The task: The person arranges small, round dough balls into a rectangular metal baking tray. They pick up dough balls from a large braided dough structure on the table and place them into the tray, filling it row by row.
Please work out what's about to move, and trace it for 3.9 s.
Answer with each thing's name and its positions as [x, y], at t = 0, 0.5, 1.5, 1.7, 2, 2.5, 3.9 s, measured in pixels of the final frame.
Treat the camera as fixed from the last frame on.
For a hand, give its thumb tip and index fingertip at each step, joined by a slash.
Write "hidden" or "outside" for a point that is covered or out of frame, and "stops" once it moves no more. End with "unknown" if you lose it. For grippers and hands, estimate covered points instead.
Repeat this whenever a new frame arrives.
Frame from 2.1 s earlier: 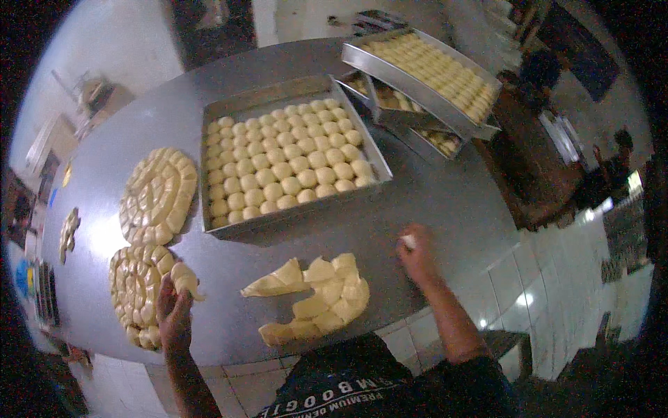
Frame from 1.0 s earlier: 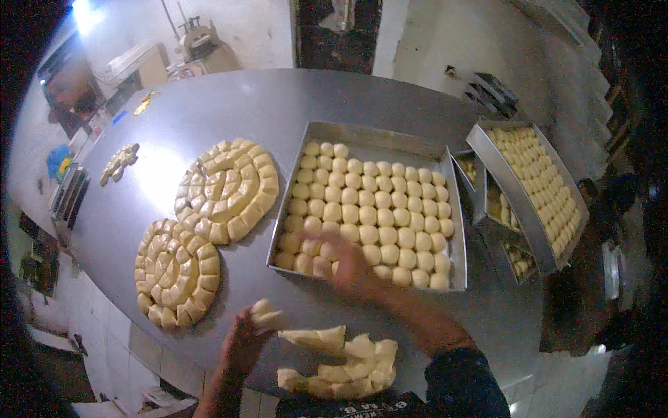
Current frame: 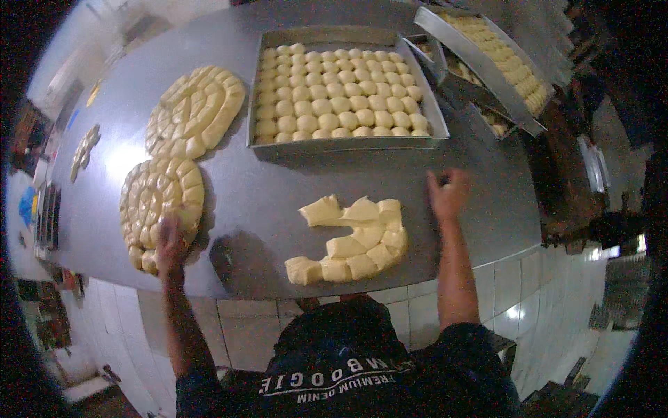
small dough ball: [447, 188] [439, 210] [304, 51] stops
small dough ball: [179, 216] [210, 219] [220, 242] [314, 195] [449, 232] [450, 207] [352, 20]
small dough ball: hidden hidden hidden hidden hidden [152, 230] [204, 255]
left hand: [182, 229]/[177, 214] [214, 230]/[202, 206] [234, 226]/[225, 227] [301, 208]/[306, 203] [318, 214]/[328, 192] [173, 228]/[164, 215] [214, 246]/[206, 250]
right hand: [431, 185]/[442, 182] [436, 200]/[446, 192] [303, 52]/[302, 53] [320, 179]/[304, 159] [447, 229]/[448, 209] [445, 195]/[457, 188] [352, 18]/[361, 15]

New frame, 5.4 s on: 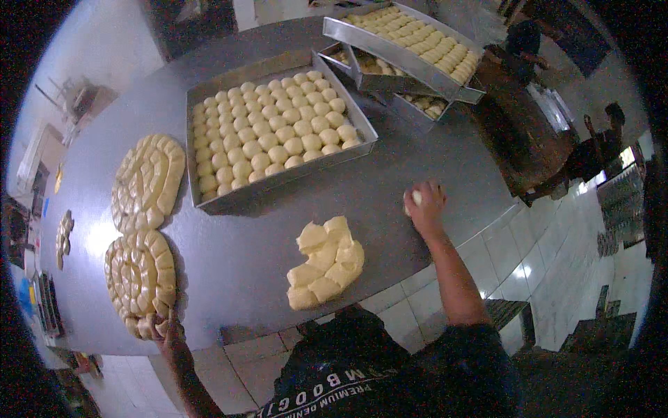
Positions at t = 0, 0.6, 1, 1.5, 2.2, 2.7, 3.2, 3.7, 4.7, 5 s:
scored dough slab: [329, 264] [329, 264] [329, 264] [329, 264] [314, 267] [323, 273] stops
small dough ball: [414, 199] [418, 199] [314, 12] [262, 82] stops
small dough ball: [162, 327] [185, 258] [204, 283] [301, 227] [417, 213] [400, 184] [420, 192] [275, 80] stops
small dough ball: hidden hidden hidden hidden [217, 235] [178, 225] [215, 234] [211, 236] [371, 218] [389, 185]
small dough ball: hidden hidden hidden hidden hidden hidden hidden hidden [196, 290] [207, 301]
left hand: [182, 321]/[165, 307] [195, 257]/[188, 252] [210, 277]/[202, 281] [281, 243]/[286, 241] [219, 232]/[220, 227] [166, 218]/[161, 211] [221, 236]/[206, 223] [225, 237]/[207, 219] [197, 288]/[187, 278] [216, 307]/[206, 292]
right hand: [397, 194]/[407, 182] [409, 203]/[411, 187] [308, 20]/[315, 13] [300, 227]/[287, 207] [406, 207]/[414, 198] [396, 189]/[401, 183] [411, 192]/[412, 180] [286, 61]/[291, 57] [367, 215]/[374, 204] [379, 185]/[387, 181]

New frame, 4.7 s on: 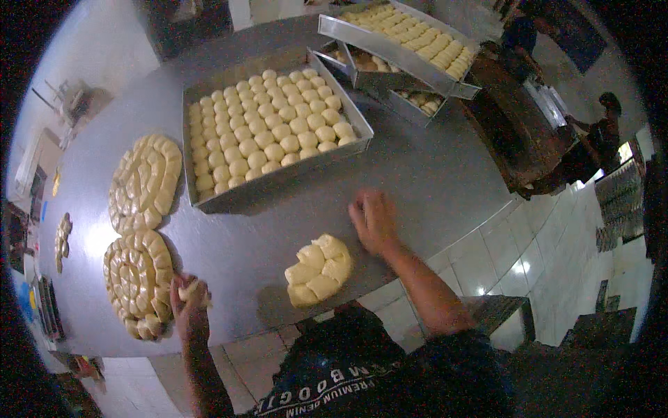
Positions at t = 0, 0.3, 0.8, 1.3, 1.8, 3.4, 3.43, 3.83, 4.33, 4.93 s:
small dough ball: [367, 214] [384, 180] [394, 199] [345, 127] [280, 70] stops
small dough ball: [193, 293] [204, 303] [194, 285] [211, 275] [218, 284] [418, 188] [420, 180] [358, 140] [290, 67] [294, 64]
small dough ball: hidden hidden hidden hidden hidden [194, 297] [203, 286] [201, 277] [212, 309] [390, 217]
left hand: [194, 290]/[183, 281] [213, 309]/[203, 294] [206, 277]/[195, 276] [210, 277]/[203, 268] [214, 284]/[210, 278] [212, 288]/[202, 283] [218, 285]/[206, 277] [204, 270]/[199, 269] [201, 288]/[199, 292] [205, 298]/[216, 287]
right hand: [363, 211]/[369, 200] [374, 180]/[382, 176] [385, 192]/[391, 186] [354, 114]/[347, 106] [267, 89]/[264, 88] [398, 188]/[405, 183] [403, 181]/[410, 177] [367, 129]/[355, 121] [286, 60]/[286, 59] [388, 211]/[388, 187]

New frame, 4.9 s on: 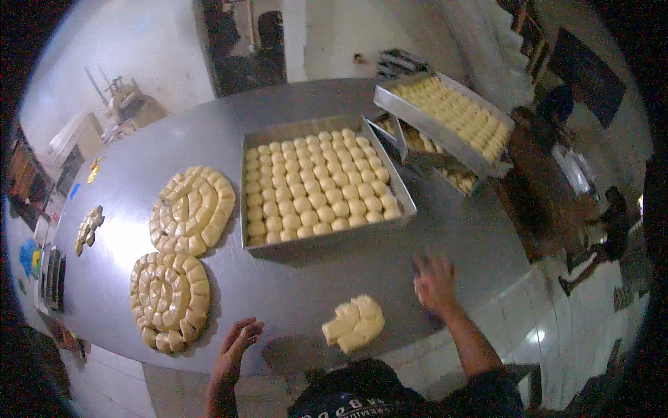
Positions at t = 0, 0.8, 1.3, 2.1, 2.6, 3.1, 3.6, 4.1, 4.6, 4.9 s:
scored dough slab: [355, 324] [355, 324] [355, 324] [355, 324] [355, 324] [355, 324] [347, 307] [346, 306] [349, 307] [347, 312]
small dough ball: [420, 284] [435, 251] [456, 259] [363, 131] [363, 131] hidden hidden hidden hidden hidden
small dough ball: hidden hidden hidden hidden hidden hidden [426, 261] [357, 288] [461, 248] [428, 296]
left hand: [245, 330]/[255, 322] [300, 229]/[301, 224] [338, 152]/[335, 146] [353, 152]/[348, 143] [362, 147]/[358, 141] [323, 323]/[318, 311] [322, 308]/[311, 298] [339, 323]/[338, 300] [351, 329]/[353, 304] [329, 287]/[328, 269]
right hand: [419, 278]/[422, 257] [431, 250]/[437, 242] [455, 262]/[457, 248] [396, 119]/[393, 116] [467, 264]/[465, 261] [391, 299]/[392, 291] [434, 252]/[442, 240] [352, 292]/[352, 273] [468, 243]/[465, 234] [431, 292]/[431, 276]

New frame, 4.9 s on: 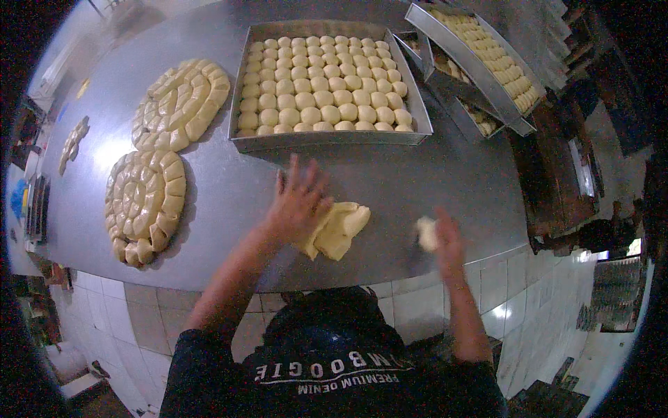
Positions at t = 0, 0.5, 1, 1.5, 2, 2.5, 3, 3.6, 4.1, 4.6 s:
scored dough slab: [336, 230] [320, 227] [315, 227] [315, 227] [315, 227] [315, 227] [315, 229] [312, 222] stops
small dough ball: [427, 233] [428, 217] [403, 197] [442, 194] [263, 37] stops
small dough ball: hidden [273, 198] [203, 154] [196, 196] [204, 225] [401, 239] [429, 189] [427, 194] [466, 67] [279, 34]
small dough ball: hidden hidden hidden hidden hidden hidden [255, 256] [200, 238] [199, 222] [233, 204]
left hand: [320, 198]/[323, 177] [278, 204]/[283, 196] [196, 159]/[180, 142] [194, 199]/[185, 178] [194, 205]/[197, 202] [281, 252]/[275, 226] [248, 269]/[255, 246] [172, 236]/[171, 222] [192, 225]/[173, 214] [237, 211]/[221, 185]
right hand: [432, 229]/[434, 212] [422, 205]/[430, 197] [394, 190]/[401, 185] [445, 195]/[444, 182] [280, 34]/[286, 31] [400, 247]/[399, 225] [418, 180]/[429, 176] [411, 193]/[420, 186] [483, 65]/[485, 51] [239, 181]/[216, 149]

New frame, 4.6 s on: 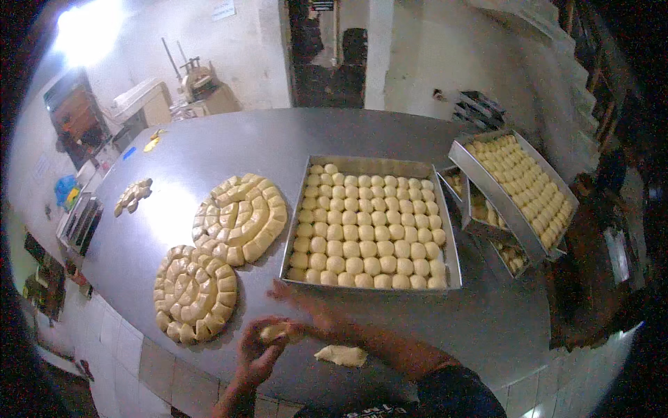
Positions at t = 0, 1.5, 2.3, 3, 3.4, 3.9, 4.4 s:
scored dough slab: [342, 355] [342, 355] [342, 355] [342, 352] [254, 351] [272, 334] [270, 329]
small dough ball: [280, 332] [463, 333] [352, 172] stops
small dough ball: hidden [274, 341] [261, 339] [411, 346] [422, 333] [464, 343] [512, 238]
left hand: [283, 343]/[273, 321] [283, 345]/[273, 330] [245, 331]/[256, 335] [334, 361]/[345, 351] [269, 354]/[258, 352] [280, 334]/[276, 329] [277, 332]/[267, 324]
right hand: [288, 324]/[273, 290] [450, 330]/[458, 328] [349, 179]/[351, 174] [415, 329]/[428, 320] [420, 327]/[431, 322] [451, 331]/[457, 331] [524, 249]/[530, 231]

